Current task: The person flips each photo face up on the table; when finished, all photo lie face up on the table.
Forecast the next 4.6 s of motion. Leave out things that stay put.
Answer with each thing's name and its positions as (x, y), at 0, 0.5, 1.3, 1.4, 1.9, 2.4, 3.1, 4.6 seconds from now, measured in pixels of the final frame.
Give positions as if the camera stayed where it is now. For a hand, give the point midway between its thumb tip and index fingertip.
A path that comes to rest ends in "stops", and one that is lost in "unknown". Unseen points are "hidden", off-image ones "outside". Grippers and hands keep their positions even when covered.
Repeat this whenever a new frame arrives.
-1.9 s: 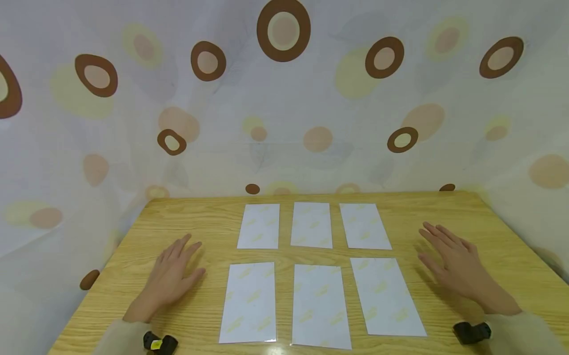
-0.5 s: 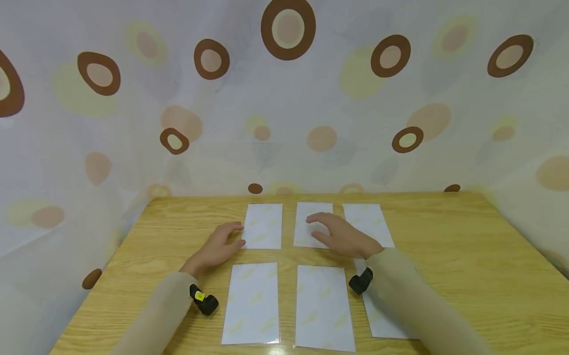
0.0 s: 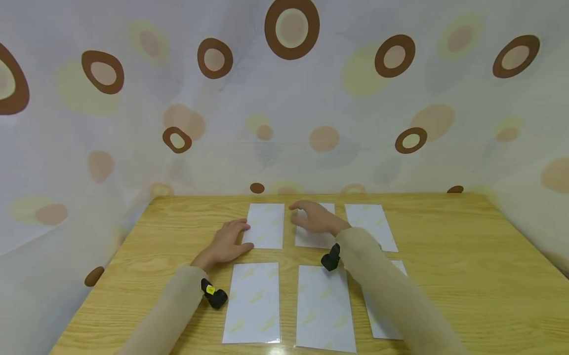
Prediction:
photo of a motorcyclist: (264, 226) (264, 226) (263, 226) (264, 227) (262, 223) (263, 219) (262, 209) (263, 226)
left hand: (259, 233) (259, 233) (260, 233) (260, 232) (260, 230) (258, 214) (269, 220) (267, 237)
right hand: (296, 212) (282, 211) (277, 214) (278, 214) (275, 205) (271, 206) (270, 199) (308, 207)

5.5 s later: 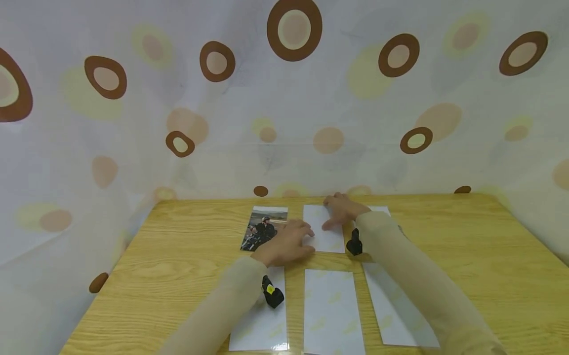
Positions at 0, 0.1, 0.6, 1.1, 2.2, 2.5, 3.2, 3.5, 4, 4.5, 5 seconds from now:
photo of a person in a red sweater: (324, 229) (325, 229) (325, 229) (325, 227) (327, 227) (319, 229) (295, 248) (304, 244) (316, 237) (318, 232) (320, 232)
left hand: (319, 240) (320, 242) (318, 244) (312, 228) (334, 211) (341, 222) (322, 245) (322, 252) (329, 246) (316, 245) (317, 244)
right hand: (328, 213) (329, 213) (329, 211) (331, 202) (330, 198) (339, 200) (323, 223) (320, 226) (322, 228) (328, 230) (331, 226)

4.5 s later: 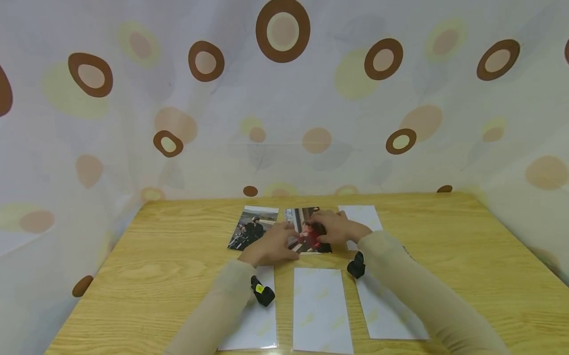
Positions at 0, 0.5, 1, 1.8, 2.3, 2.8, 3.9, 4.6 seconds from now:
photo of beach yoga: (363, 223) (363, 223) (363, 223) (363, 223) (372, 232) (369, 226) (378, 213) (379, 224)
left hand: (306, 244) (306, 243) (324, 238) (365, 240) (364, 236) (354, 220) (380, 224) (375, 243)
right hand: (317, 229) (320, 225) (347, 221) (365, 216) (367, 211) (367, 202) (377, 206) (398, 220)

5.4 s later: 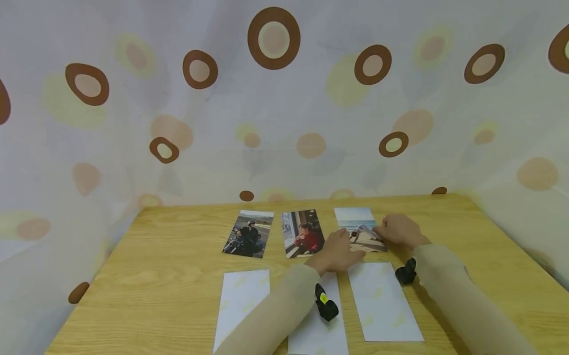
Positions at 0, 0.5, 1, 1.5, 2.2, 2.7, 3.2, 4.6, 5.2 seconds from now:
left hand: (361, 240) (324, 247) (278, 268) (248, 293) (243, 302) (240, 294) (237, 284) (251, 284) (250, 304)
right hand: (384, 231) (359, 234) (322, 259) (289, 276) (265, 281) (264, 276) (270, 271) (253, 278) (273, 293)

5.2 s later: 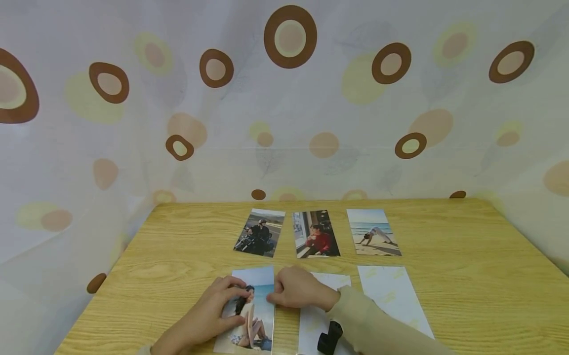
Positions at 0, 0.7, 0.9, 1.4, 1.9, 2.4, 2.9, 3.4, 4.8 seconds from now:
left hand: (260, 302) (262, 301) (273, 303) (312, 313) (319, 321) (319, 322) (313, 300) (309, 279) (324, 325)
right hand: (284, 293) (317, 277) (336, 280) (348, 288) (346, 284) (346, 285) (347, 276) (338, 286) (345, 287)

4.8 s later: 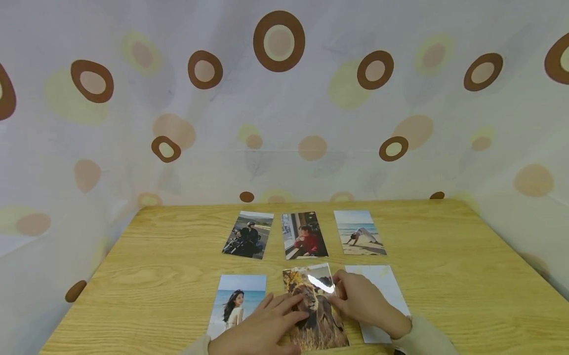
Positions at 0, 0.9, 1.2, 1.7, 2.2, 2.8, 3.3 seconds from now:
left hand: (313, 324) (345, 314) (363, 309) unknown
right hand: (334, 286) (362, 276) (380, 271) (383, 276) (385, 271) (387, 267) (385, 266)

